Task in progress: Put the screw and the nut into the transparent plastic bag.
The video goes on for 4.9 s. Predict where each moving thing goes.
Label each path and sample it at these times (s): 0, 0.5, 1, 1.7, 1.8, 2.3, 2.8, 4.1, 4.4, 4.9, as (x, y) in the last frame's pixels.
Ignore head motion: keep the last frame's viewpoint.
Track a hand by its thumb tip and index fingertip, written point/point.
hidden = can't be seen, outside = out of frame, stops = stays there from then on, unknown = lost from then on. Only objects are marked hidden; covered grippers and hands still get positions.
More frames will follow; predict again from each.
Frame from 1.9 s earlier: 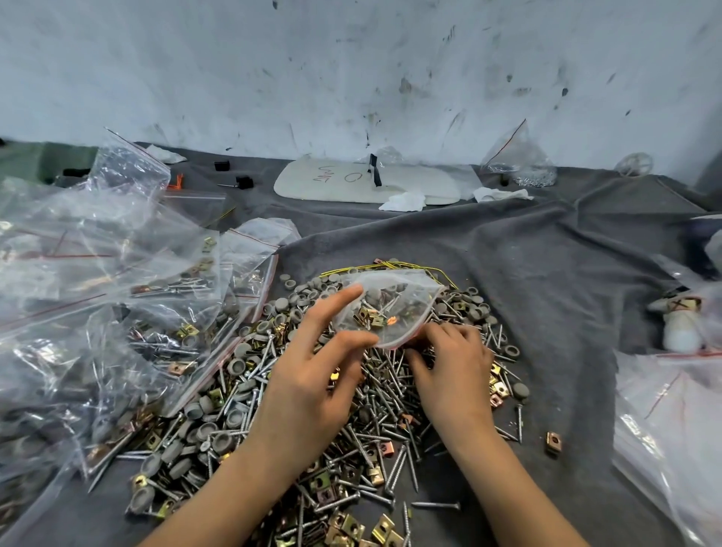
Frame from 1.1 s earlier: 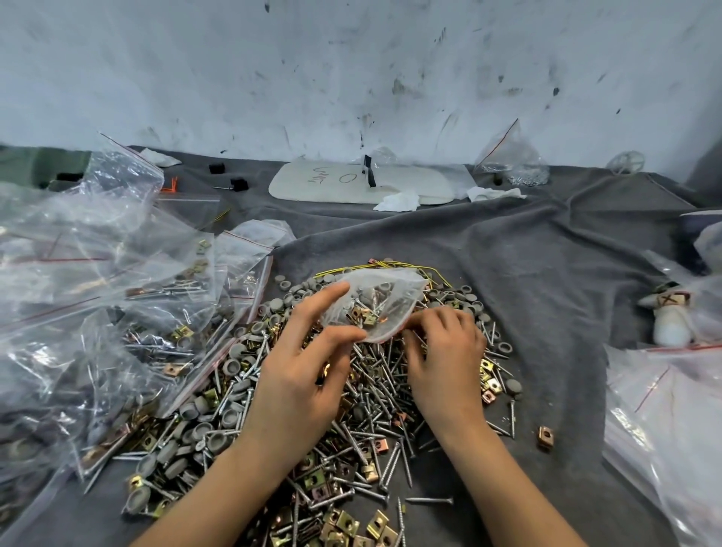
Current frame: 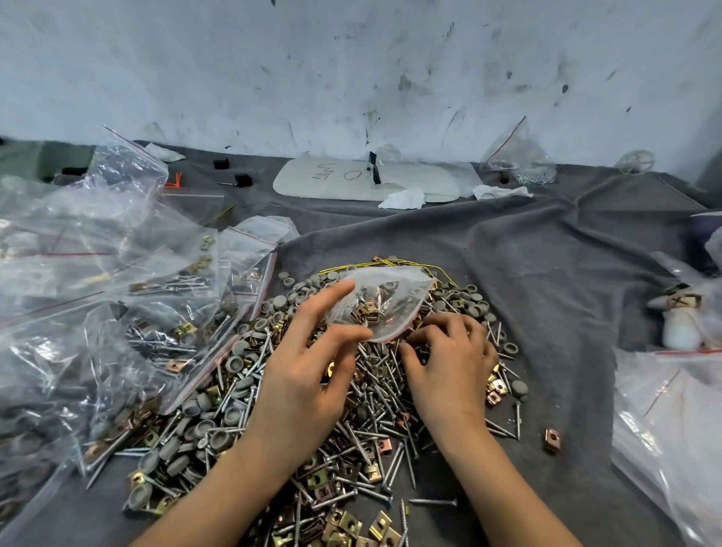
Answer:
right hand: (402, 339)/(408, 337) (417, 312)/(423, 305) (407, 344)/(400, 335) (393, 335)/(397, 317) (429, 309)/(433, 299) (446, 304)/(447, 282) (394, 345)/(400, 327) (464, 306)/(455, 285) (410, 336)/(402, 324) (386, 342)/(386, 307)

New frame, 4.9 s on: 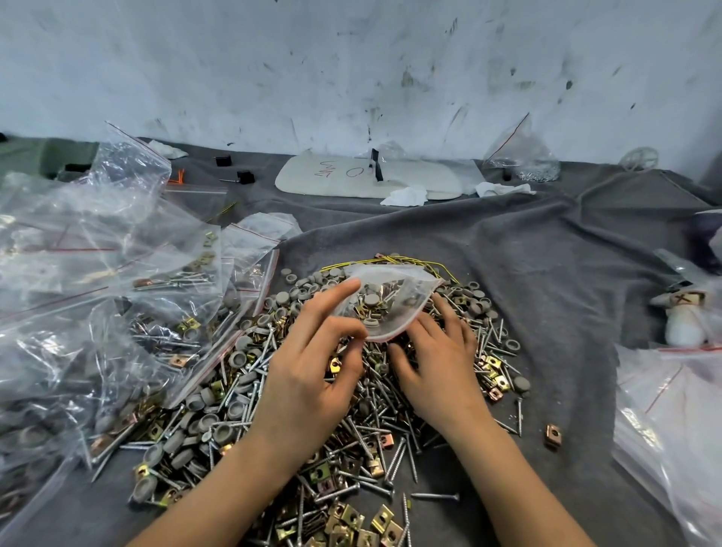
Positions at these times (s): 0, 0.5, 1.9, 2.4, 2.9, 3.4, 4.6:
right hand: (388, 338)/(388, 304) (446, 307)/(452, 299) (419, 315)/(409, 313) (416, 314)/(402, 323) (416, 315)/(413, 311) (414, 315)/(423, 317) (446, 315)/(446, 303)

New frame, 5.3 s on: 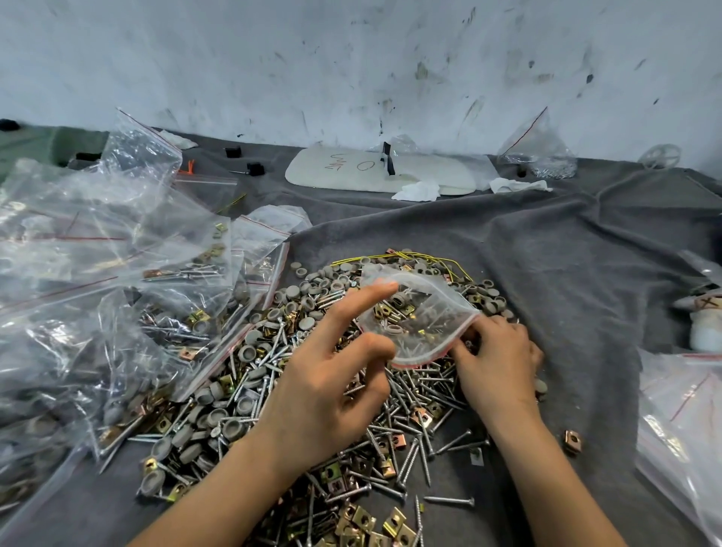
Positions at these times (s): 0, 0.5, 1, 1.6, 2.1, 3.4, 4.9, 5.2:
clear zip bag filled with screws and nuts: (415, 316) (410, 307) (405, 303) (412, 309) (408, 306) (405, 303) (406, 294) (414, 233)
left hand: (385, 352)/(387, 350) (374, 340)/(379, 339) (368, 336)/(375, 333) (375, 344)/(383, 341) (378, 347)/(387, 339) (377, 340)/(380, 335) (383, 340)/(384, 322) (389, 196)/(391, 182)
right hand: (451, 330)/(452, 319) (466, 328)/(459, 315) (408, 343)/(408, 326) (415, 328)/(421, 312) (491, 293)/(482, 284) (468, 298)/(465, 275) (467, 299)/(477, 272) (477, 300)/(523, 261)

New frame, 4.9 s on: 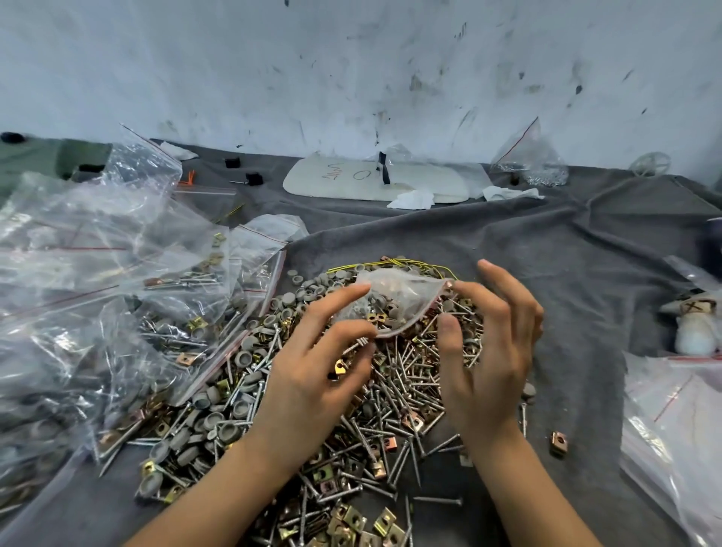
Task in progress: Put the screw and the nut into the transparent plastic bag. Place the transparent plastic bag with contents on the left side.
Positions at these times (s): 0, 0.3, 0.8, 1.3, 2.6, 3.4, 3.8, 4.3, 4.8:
clear zip bag filled with screws and nuts: (395, 300) (399, 242) (416, 311) (467, 334) (471, 416) (474, 413) (460, 408) (442, 415) (154, 155)
left hand: (373, 344)/(374, 327) (376, 207)/(378, 194) (410, 238)/(415, 233) (436, 265)/(460, 122) (509, 355)/(471, 372) (488, 340)/(435, 358) (471, 340)/(439, 382) (461, 342)/(448, 369) (57, 50)/(95, 84)
right hand: (452, 304)/(463, 279) (463, 305)/(506, 268) (486, 271)/(489, 273) (562, 292)/(577, 298) (499, 361)/(517, 360) (527, 360)/(631, 373) (527, 369)/(623, 372) (526, 354)/(563, 386) (638, 339)/(637, 375)

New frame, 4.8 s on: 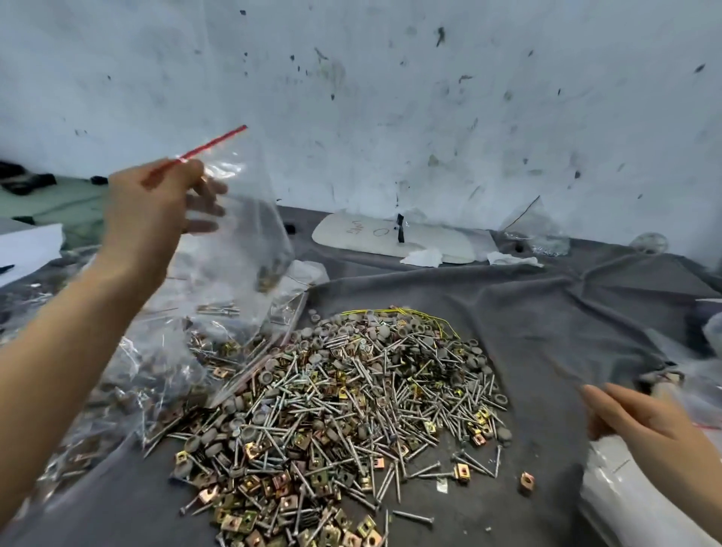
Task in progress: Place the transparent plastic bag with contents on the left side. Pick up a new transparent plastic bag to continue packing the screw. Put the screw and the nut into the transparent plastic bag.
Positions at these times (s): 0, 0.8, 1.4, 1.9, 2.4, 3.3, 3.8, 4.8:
clear zip bag filled with screws and nuts: (231, 220) hidden hidden hidden hidden (163, 260) stops
clear zip bag with red seal: hidden (707, 501) (700, 489) (602, 313) (382, 374) (352, 331) (358, 332) (375, 328)
left hand: (194, 162)/(210, 180) (377, 373)/(397, 338) (354, 366)/(382, 341) (352, 346)/(365, 316) (375, 359)/(372, 306) (376, 379)/(379, 363) (348, 357)/(353, 350) (344, 335)/(340, 320)
right hand: (585, 391)/(586, 423) (669, 468)/(636, 445) (664, 410)/(657, 410) (611, 233)/(611, 237) (392, 345)/(396, 333) (384, 350)/(377, 356) (378, 345)/(379, 365) (424, 367)/(415, 356)

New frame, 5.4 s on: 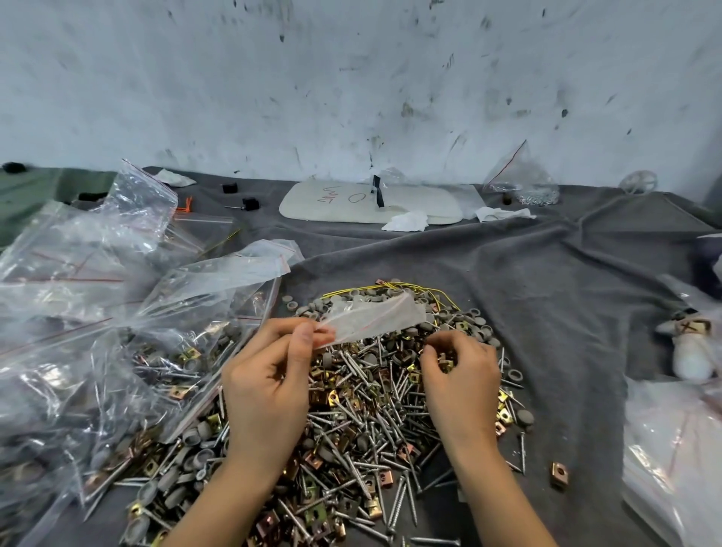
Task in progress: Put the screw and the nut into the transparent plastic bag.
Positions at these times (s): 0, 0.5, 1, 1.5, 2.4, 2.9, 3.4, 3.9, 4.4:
clear zip bag with red seal: (370, 319) (339, 302) (363, 303) (357, 303) (351, 316) (370, 314) (374, 307) (367, 307) (356, 315)
small pale round nut: hidden hidden hidden hidden (431, 310) (373, 314) hidden hidden hidden
left hand: (309, 322)/(331, 327) (308, 328)/(301, 288) (331, 345)/(334, 295) (317, 350)/(330, 297) (345, 347)/(337, 304) (356, 348)/(349, 338) (339, 345)/(343, 328) (327, 333)/(327, 300) (312, 329)/(314, 301)
right hand: (427, 346)/(421, 340) (429, 331)/(432, 323) (338, 371)/(338, 354) (427, 338)/(434, 327) (419, 337)/(425, 313) (367, 359)/(367, 308) (437, 329)/(427, 305) (392, 343)/(386, 347) (406, 341)/(404, 338)

